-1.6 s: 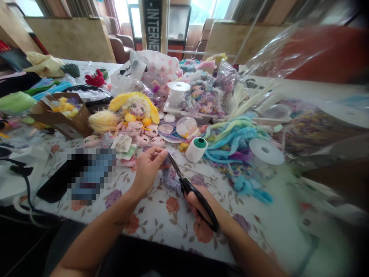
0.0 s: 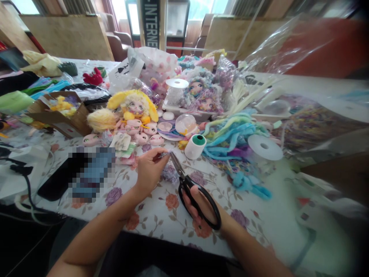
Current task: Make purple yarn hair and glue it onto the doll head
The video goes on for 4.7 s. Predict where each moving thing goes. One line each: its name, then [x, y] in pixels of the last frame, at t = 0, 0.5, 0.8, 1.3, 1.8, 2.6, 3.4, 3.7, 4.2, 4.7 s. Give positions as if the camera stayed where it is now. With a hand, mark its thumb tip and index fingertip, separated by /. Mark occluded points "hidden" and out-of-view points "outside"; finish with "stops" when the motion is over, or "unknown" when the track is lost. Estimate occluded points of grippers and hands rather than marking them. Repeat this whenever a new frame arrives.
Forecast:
fuzzy purple yarn piece: [170, 170] [168, 167] [171, 169] [177, 172] [184, 173] [185, 171] [187, 174] stops
black-handled scissors: [191, 189] [200, 201] [183, 200] [187, 203] stops
left hand: [169, 154]/[169, 153] [161, 144]/[158, 145] [167, 149]/[164, 150] [179, 159]/[178, 159] [183, 166]/[187, 161] [185, 170]/[183, 168] [187, 174]/[186, 168] [186, 176]/[186, 171] [185, 175]/[186, 173] [183, 171]/[182, 172]
right hand: [189, 183]/[187, 204] [196, 207]/[206, 207] [189, 200]/[187, 193] [183, 176]/[183, 173] [191, 165]/[190, 166] [185, 173]/[188, 172] [190, 172]/[189, 172] [190, 170]/[189, 173] [191, 169]/[190, 176] [188, 173]/[189, 175]

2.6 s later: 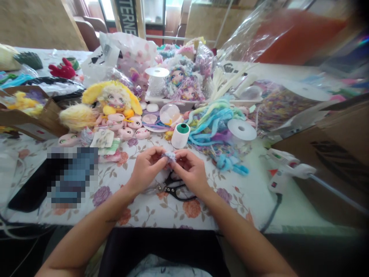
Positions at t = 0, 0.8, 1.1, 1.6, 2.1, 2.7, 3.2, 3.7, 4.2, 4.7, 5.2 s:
fuzzy purple yarn piece: [170, 159] [172, 162] stops
left hand: [170, 158]/[169, 157] [173, 162]/[172, 157] [173, 164]/[172, 160] [171, 163]/[172, 161] [169, 159]/[168, 160] [170, 164]/[172, 161] [170, 161]/[169, 162] [168, 155]/[168, 158] [167, 160]/[166, 160] [168, 164]/[170, 161] [169, 161]/[176, 159]
right hand: [171, 161]/[174, 160] [175, 159]/[175, 160] [175, 158]/[175, 161] [176, 156]/[175, 163] [174, 161]/[175, 163] [174, 158]/[175, 162] stops

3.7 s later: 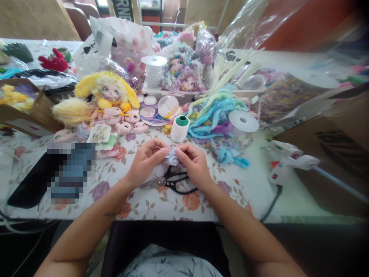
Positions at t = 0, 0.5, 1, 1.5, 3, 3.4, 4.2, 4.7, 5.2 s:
fuzzy purple yarn piece: [172, 158] [171, 158] [172, 159] [173, 158] [155, 144] [149, 143] [152, 139] stops
black-handled scissors: [174, 182] [174, 182] [174, 182] [174, 182] [170, 183] [184, 167] [179, 170] stops
left hand: [167, 149]/[168, 152] [167, 153]/[166, 154] [168, 158]/[169, 154] [168, 155]/[176, 153] [152, 142]/[151, 133] [146, 138]/[143, 128] [150, 141]/[150, 132] stops
right hand: [176, 150]/[176, 155] [176, 150]/[175, 157] [175, 151]/[176, 158] [176, 152]/[176, 152] [181, 184]/[175, 178] [181, 182]/[183, 176] [180, 173]/[180, 180] [184, 170]/[179, 180] [179, 172]/[180, 180]

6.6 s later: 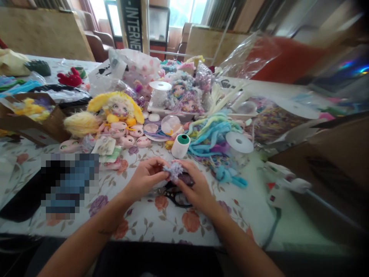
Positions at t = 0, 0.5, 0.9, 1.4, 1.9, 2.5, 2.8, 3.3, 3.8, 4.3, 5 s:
fuzzy purple yarn piece: [174, 170] [170, 168] [167, 169] [166, 174] [172, 170] [172, 167] [172, 170] [176, 170] [163, 157] [164, 157] [165, 155]
black-handled scissors: [173, 195] [173, 195] [173, 195] [173, 195] [173, 195] [173, 195] [173, 195] [174, 193] [166, 187] [181, 204] [187, 190]
left hand: [171, 173]/[168, 168] [159, 157]/[159, 158] [161, 161]/[160, 160] [168, 169]/[167, 168] [172, 174]/[171, 161] [165, 163]/[164, 160] [169, 168]/[167, 170] [164, 162]/[163, 162] [157, 154]/[155, 153] [161, 159]/[158, 158] [162, 159]/[159, 158]
right hand: [177, 178]/[174, 166] [177, 173]/[174, 171] [177, 174]/[173, 172] [174, 175]/[174, 174] [177, 169]/[175, 172] [180, 168]/[177, 165] [179, 168]/[175, 165] [186, 198]/[184, 193] [177, 193]/[175, 181] [189, 208]/[190, 205] [189, 180]/[183, 205]

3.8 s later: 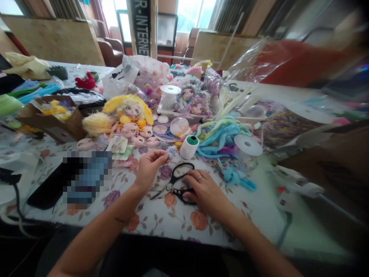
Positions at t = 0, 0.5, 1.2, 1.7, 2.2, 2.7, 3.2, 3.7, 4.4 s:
black-handled scissors: [176, 185] [191, 202] [198, 188] [198, 189] [194, 195] [190, 195] stops
left hand: [168, 154]/[166, 153] [172, 158]/[169, 157] [172, 158]/[169, 158] [172, 159]/[170, 159] [172, 159]/[169, 159] [172, 159]/[170, 160] [171, 162]/[170, 162] [170, 162]/[171, 160] [173, 161]/[171, 160]
right hand: [186, 192]/[184, 181] [198, 207]/[199, 204] [199, 179]/[193, 203] [198, 181]/[194, 202] [190, 187]/[190, 206] [185, 185]/[185, 207] [189, 187]/[185, 207] stops

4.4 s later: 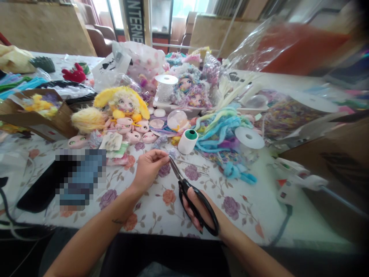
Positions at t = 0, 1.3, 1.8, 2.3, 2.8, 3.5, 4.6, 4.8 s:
black-handled scissors: [190, 195] [194, 196] [194, 197] [194, 196] [194, 196] [196, 198] [197, 193] [199, 198]
right hand: [187, 184]/[186, 206] [188, 190]/[190, 205] [184, 190]/[190, 206] [188, 190]/[193, 213] [189, 190]/[193, 208] [193, 193]/[197, 210] [199, 183]/[197, 205] [201, 189]/[198, 210]

